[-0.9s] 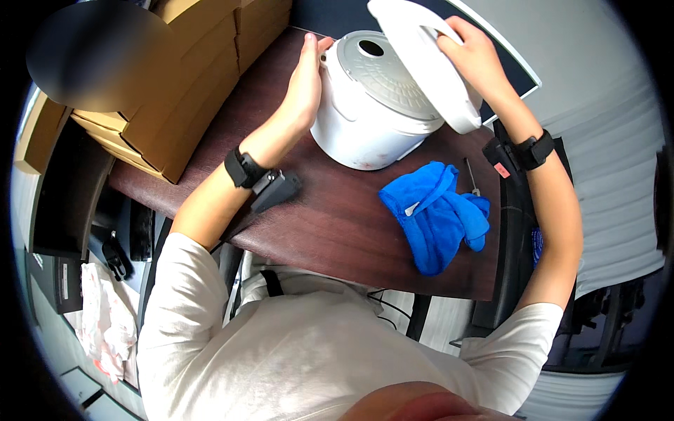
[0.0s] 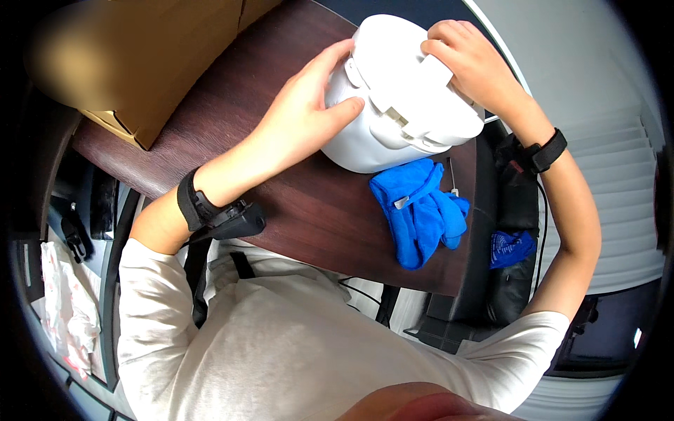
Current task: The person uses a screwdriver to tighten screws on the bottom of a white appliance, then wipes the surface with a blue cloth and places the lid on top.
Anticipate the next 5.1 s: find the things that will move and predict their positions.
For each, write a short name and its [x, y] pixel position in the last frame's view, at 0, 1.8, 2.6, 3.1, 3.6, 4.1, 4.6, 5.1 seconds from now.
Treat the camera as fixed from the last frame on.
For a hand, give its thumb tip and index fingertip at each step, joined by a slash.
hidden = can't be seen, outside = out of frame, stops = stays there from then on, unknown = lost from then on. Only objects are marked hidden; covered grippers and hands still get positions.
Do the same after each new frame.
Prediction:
white round appliance lid: [414, 80] [419, 79] [427, 83] [425, 85] [428, 84] [426, 84] [428, 85] [422, 82]
left hand: [361, 103]/[353, 43] [388, 111]/[397, 55] [385, 134]/[406, 66] [380, 135]/[406, 71] [375, 140]/[394, 70] [373, 148]/[398, 64] [368, 154]/[394, 68] [362, 146]/[395, 69]
right hand: [437, 58]/[427, 48] [437, 65]/[433, 46] [461, 112]/[465, 93] [464, 118]/[465, 99] [464, 120]/[462, 100] [469, 107]/[461, 83] [468, 105]/[459, 80] [470, 108]/[463, 83]

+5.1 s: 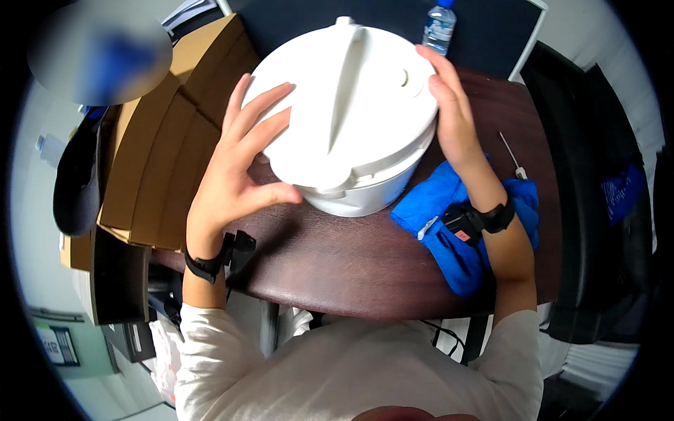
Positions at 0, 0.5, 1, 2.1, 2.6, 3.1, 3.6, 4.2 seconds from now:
white round appliance lid: [339, 100] [341, 100] [327, 78] [339, 98] [334, 98] [351, 102] [346, 105] [351, 117]
left hand: [304, 213]/[297, 114] [308, 175]/[294, 98] [273, 91]/[295, 48] [309, 54]/[328, 19] [363, 163]/[329, 58] [380, 128]/[345, 25] [342, 139]/[334, 54] [356, 165]/[354, 54]
right hand: [435, 76]/[416, 50] [432, 112]/[439, 65] [456, 70]/[444, 46] [424, 82]/[415, 54] [425, 93]/[412, 71] [438, 82]/[425, 62] [386, 111]/[395, 89] [391, 124]/[400, 92]

